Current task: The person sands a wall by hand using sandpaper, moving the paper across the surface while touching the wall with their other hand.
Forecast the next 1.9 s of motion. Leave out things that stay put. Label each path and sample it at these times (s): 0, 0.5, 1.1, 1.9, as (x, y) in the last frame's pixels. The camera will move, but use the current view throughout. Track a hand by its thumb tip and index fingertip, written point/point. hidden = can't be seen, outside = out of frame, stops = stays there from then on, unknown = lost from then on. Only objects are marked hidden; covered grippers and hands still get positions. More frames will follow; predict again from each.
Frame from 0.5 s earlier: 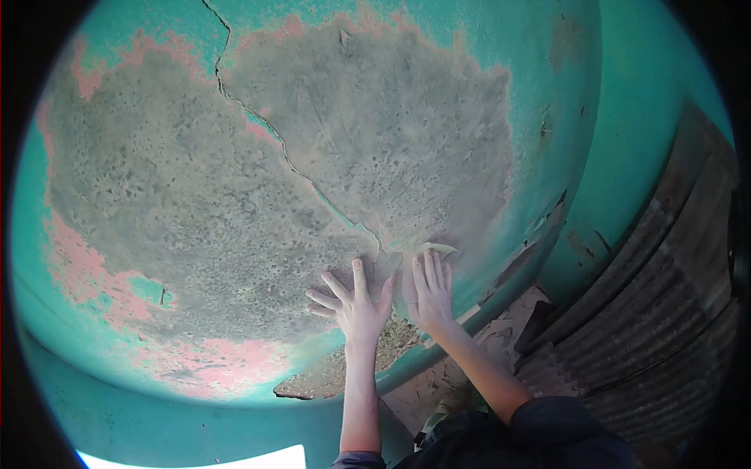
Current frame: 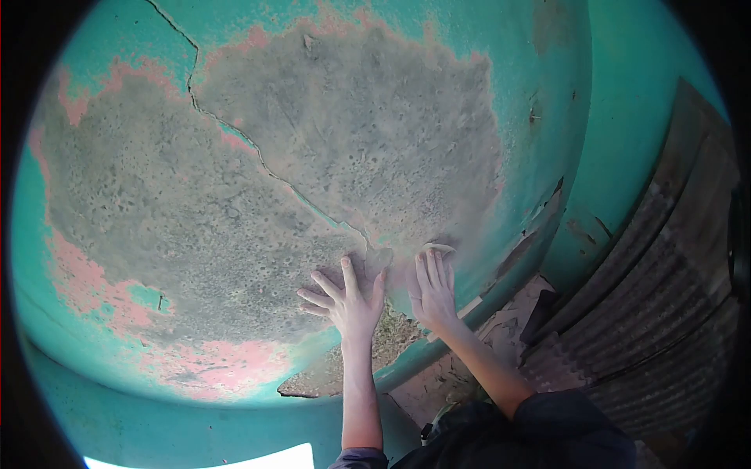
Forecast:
small piece of sandpaper: (438, 250) (463, 232) (448, 253) (446, 260)
left hand: (382, 278)/(341, 256) (382, 278)/(339, 257) (374, 297)/(338, 275) (374, 307)/(339, 282)
right hand: (413, 287)/(422, 253) (427, 262)/(447, 234) (415, 278)/(435, 252) (414, 277)/(435, 255)

